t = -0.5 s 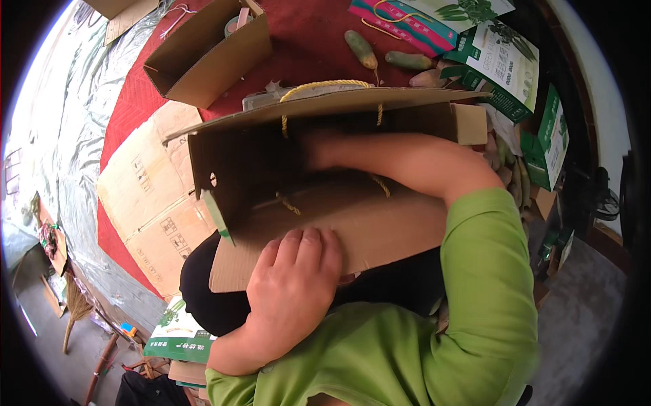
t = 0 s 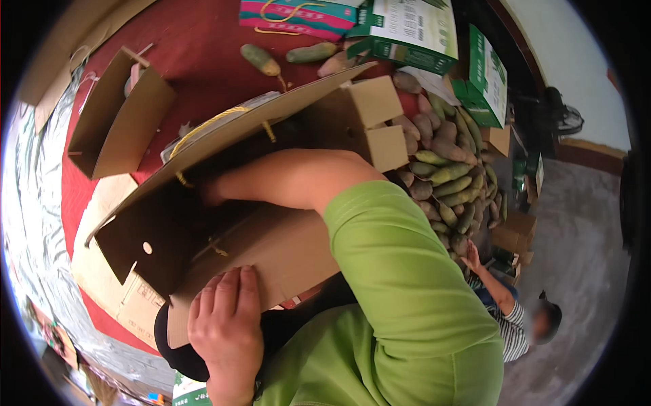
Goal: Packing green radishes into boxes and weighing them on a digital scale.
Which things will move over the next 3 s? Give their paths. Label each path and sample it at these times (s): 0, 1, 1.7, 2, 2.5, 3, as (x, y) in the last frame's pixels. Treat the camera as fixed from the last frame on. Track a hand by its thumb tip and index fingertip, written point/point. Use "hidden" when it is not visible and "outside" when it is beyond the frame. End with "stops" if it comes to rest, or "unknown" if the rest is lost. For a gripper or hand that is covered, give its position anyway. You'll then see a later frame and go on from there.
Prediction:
cardboard box with yellow rope handles: (249, 193) (260, 156) (271, 169) (265, 178) (267, 185) (264, 179)
large purplish-green radish: hidden (392, 183) (383, 188) (410, 173) (526, 142) (232, 176)
left hand: (250, 293)/(246, 267) (209, 281)/(215, 259) (227, 288)/(232, 263) (231, 290)/(236, 266) (241, 287)/(243, 264) (245, 286)/(248, 261)
right hand: (210, 221)/(196, 203) (398, 203)/(403, 193) (388, 190)/(385, 177) (404, 186)/(421, 163) (526, 183)/(564, 121) (258, 203)/(209, 166)

